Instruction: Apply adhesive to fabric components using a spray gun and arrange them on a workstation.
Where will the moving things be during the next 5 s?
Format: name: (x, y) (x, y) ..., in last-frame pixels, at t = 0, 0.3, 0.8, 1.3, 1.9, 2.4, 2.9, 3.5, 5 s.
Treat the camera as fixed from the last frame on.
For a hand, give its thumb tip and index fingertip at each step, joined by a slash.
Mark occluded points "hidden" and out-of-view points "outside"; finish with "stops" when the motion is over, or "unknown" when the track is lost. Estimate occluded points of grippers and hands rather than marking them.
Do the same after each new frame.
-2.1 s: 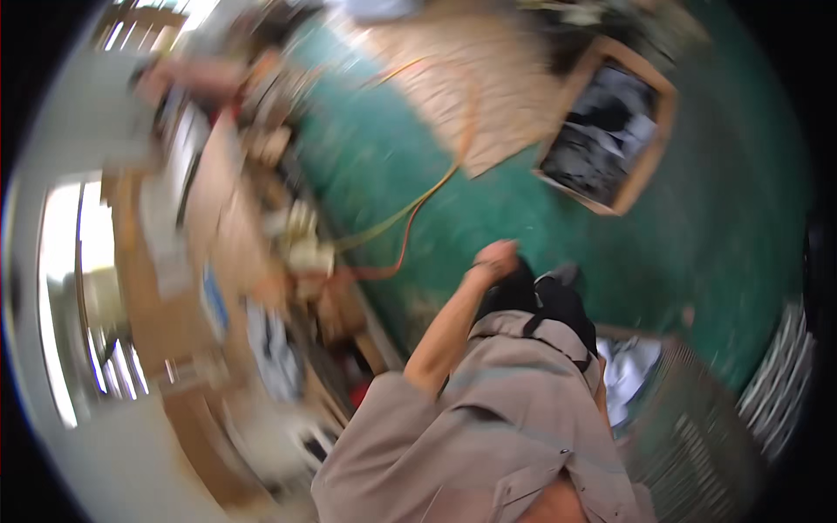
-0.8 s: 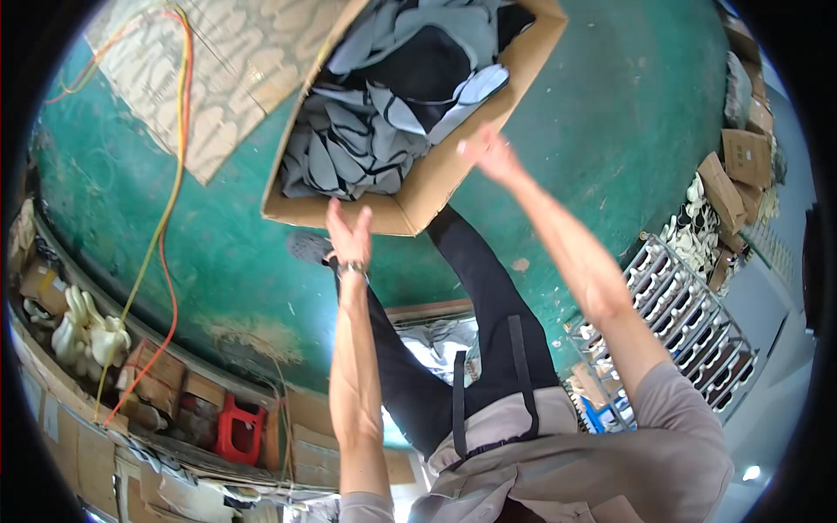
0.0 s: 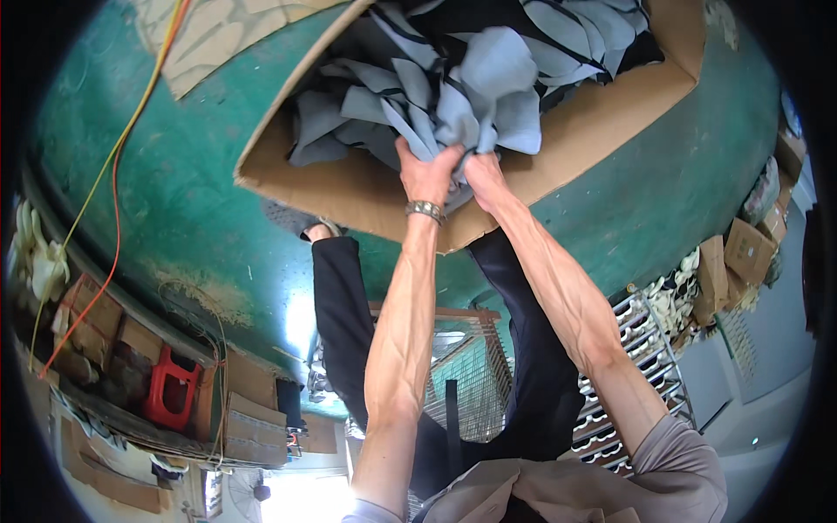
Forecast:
bundle of gray and black fabric covers: (464, 111) (506, 189) hidden outside outside outside (217, 467) (224, 466) (224, 466)
gray fabric cover with black trim: hidden hidden hidden hidden hidden hidden hidden (201, 477) (160, 466)
left hand: (462, 146)/(419, 133) (511, 286)/(452, 235) outside outside outside outside (234, 474)/(245, 465) (242, 495)/(242, 488) (183, 485)/(182, 484)
right hand: (461, 142)/(466, 124) (513, 259)/(528, 216) outside outside outside outside/(224, 521) (209, 477)/(205, 469) (212, 500)/(208, 493) (150, 486)/(151, 484)

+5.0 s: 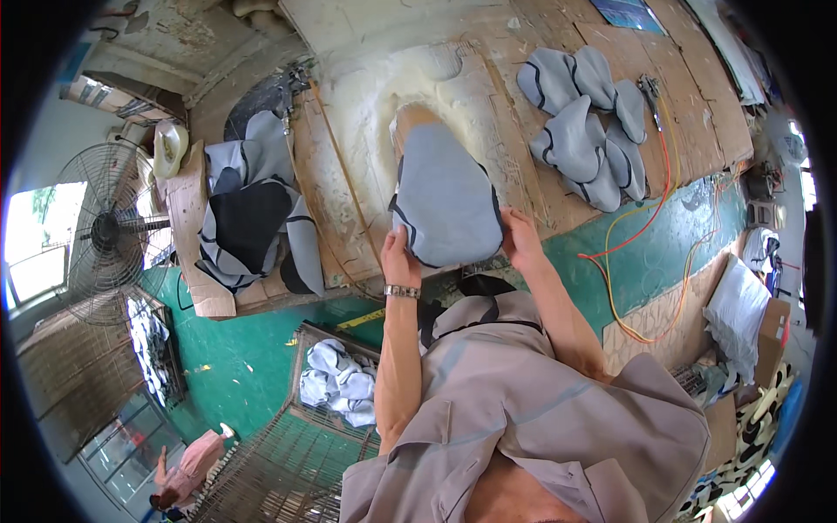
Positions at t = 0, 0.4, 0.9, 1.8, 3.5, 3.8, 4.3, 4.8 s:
gray fabric cover with black trim: (445, 196) (440, 173) (441, 166) (441, 166) (441, 166) hidden hidden hidden
gray fabric cover with black trim: (303, 248) (303, 248) (303, 248) (321, 272) (325, 228) (412, 193) (424, 176) (422, 167)
left hand: (399, 222)/(403, 220) (390, 195)/(387, 200) (360, 217)/(350, 216) (312, 280)/(306, 256) (252, 276)/(263, 250) (371, 247)/(378, 221) (385, 198)/(383, 207) (344, 202)/(333, 202)
right hand: (503, 203)/(496, 204) (492, 167)/(490, 175) (440, 188)/(435, 171) (389, 253)/(394, 229) (395, 137)/(376, 141) (454, 148)/(452, 152) (465, 153)/(473, 161) (472, 139)/(481, 143)

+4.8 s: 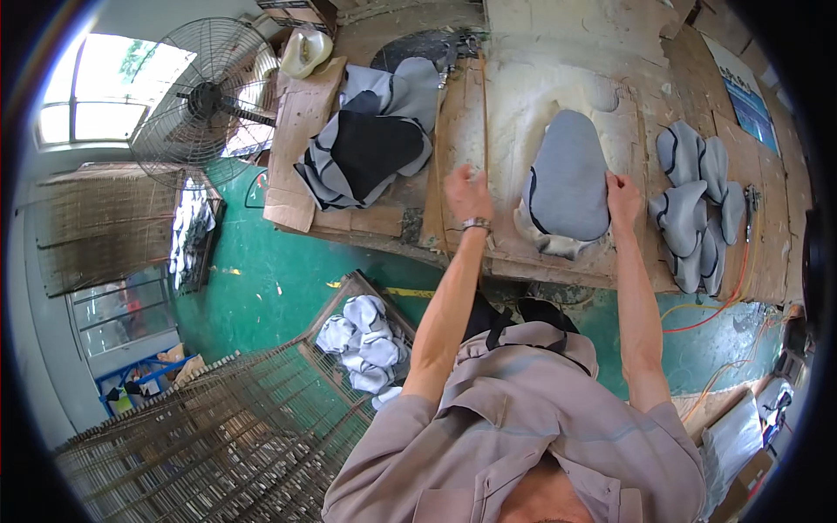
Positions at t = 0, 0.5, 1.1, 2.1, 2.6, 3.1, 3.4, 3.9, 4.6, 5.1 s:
gray fabric cover with black trim: (373, 149) (369, 143) (524, 191) (577, 191) (575, 183) (582, 178) (582, 178) (582, 178) (582, 178) hidden
gray fabric cover with black trim: hidden hidden (392, 139) (392, 139) (392, 139) (391, 136) (450, 162) (525, 241) (562, 236) (579, 213)
left hand: (481, 174)/(470, 168) (336, 171)/(323, 171) (469, 231)/(455, 221) (509, 196)/(515, 199) (475, 179)/(463, 174) (397, 154)/(382, 158) (422, 174)/(420, 168) (474, 249)/(501, 236) (505, 243)/(532, 235) (524, 224)/(527, 217)
right hand: (613, 176)/(617, 183) (583, 258)/(582, 254) (547, 142)/(541, 138) (615, 210)/(610, 216) (622, 199)/(621, 201) (568, 288)/(565, 288) (534, 244)/(530, 232) (539, 234)/(530, 210) (580, 227)/(585, 215) (612, 255)/(604, 257)

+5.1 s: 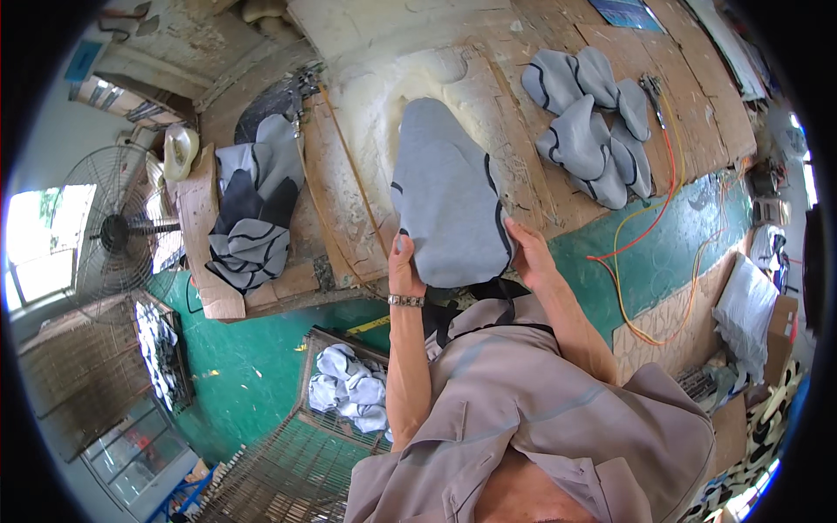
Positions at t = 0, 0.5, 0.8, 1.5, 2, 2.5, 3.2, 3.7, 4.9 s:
gray fabric cover with black trim: (447, 199) (446, 161) (444, 161) (426, 165) (426, 165) (426, 165) (426, 165) hidden hidden
gray fabric cover with black trim: hidden hidden hidden hidden hidden (250, 302) (349, 309) (377, 203) (447, 159)
left hand: (408, 232)/(413, 221) (400, 169)/(396, 175) (399, 169)/(394, 176) (252, 267)/(242, 280) (266, 252)/(257, 261) (244, 308)/(237, 310) (350, 349)/(359, 342) (338, 210)/(351, 180) (403, 170)/(399, 176)
right hand: (510, 217)/(505, 222) (492, 165)/(495, 177) (500, 165)/(505, 163) (439, 187)/(434, 171) (439, 187)/(435, 171) (430, 206)/(430, 179) (356, 276)/(357, 250) (475, 183)/(417, 167) (486, 151)/(492, 155)

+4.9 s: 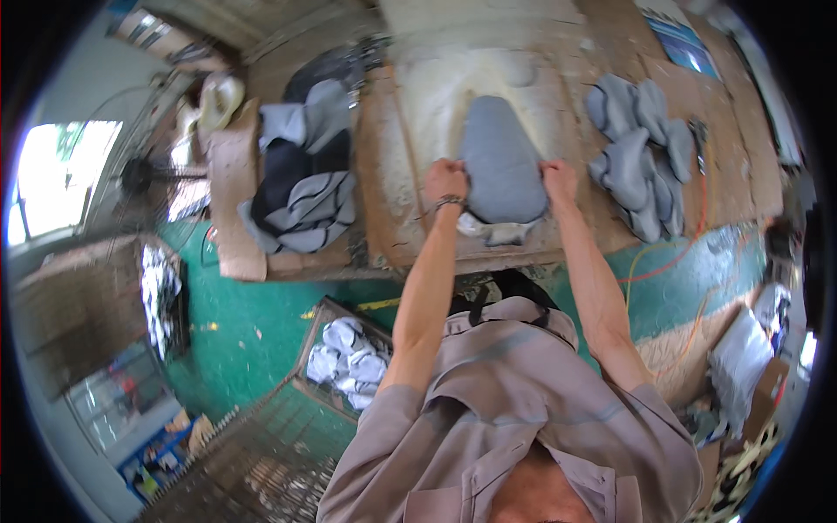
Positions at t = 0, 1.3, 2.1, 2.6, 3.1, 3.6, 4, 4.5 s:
gray fabric cover with black trim: hidden (268, 249) (464, 190) (495, 189) (491, 165) (479, 172) stops
gray fabric cover with black trim: hidden hidden hidden hidden hidden (310, 194) (302, 198) (380, 226)
left hand: (455, 164)/(449, 169) (275, 208)/(275, 194) (408, 221)/(424, 210) (444, 210)/(451, 213) (453, 172)/(446, 175) (306, 201)/(280, 196) (297, 218)/(293, 219) (326, 252)/(345, 223)
right hand: (538, 161)/(541, 166) (482, 183)/(478, 170) (552, 171)/(545, 163) (549, 191)/(546, 200) (546, 157)/(548, 163) (476, 201)/(472, 182) (477, 197)/(474, 176) (463, 171)/(436, 171)

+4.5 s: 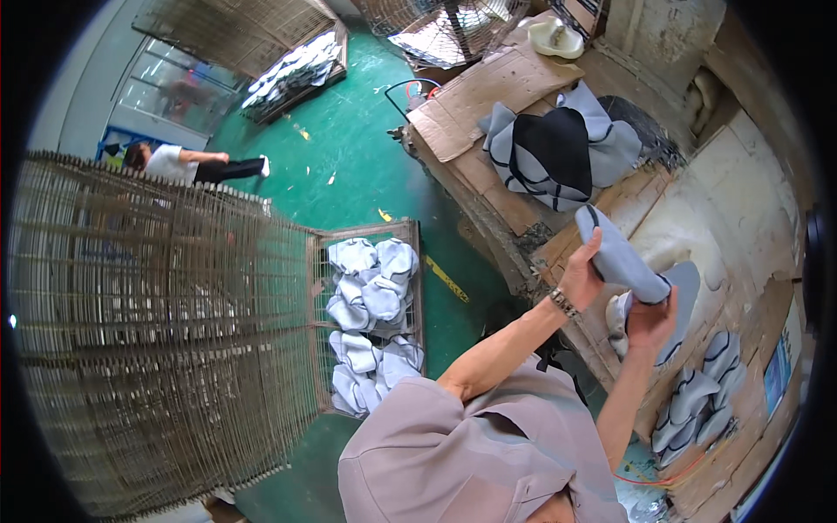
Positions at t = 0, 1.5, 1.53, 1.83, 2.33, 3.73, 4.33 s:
gray fabric cover with black trim: (621, 259) (669, 308) (668, 306) (667, 303) (667, 295) hidden hidden
left hand: (595, 229)/(615, 231) (638, 276)/(628, 274) (638, 274)/(629, 272) (639, 276)/(632, 273) (552, 196)/(552, 174) (610, 302)/(611, 306) (636, 281)/(629, 279)
right hand: (676, 294)/(665, 274) (666, 346)/(661, 348) (666, 344)/(662, 347) (672, 336)/(679, 331) (652, 312)/(661, 301) (654, 373)/(649, 367) (671, 336)/(666, 339)

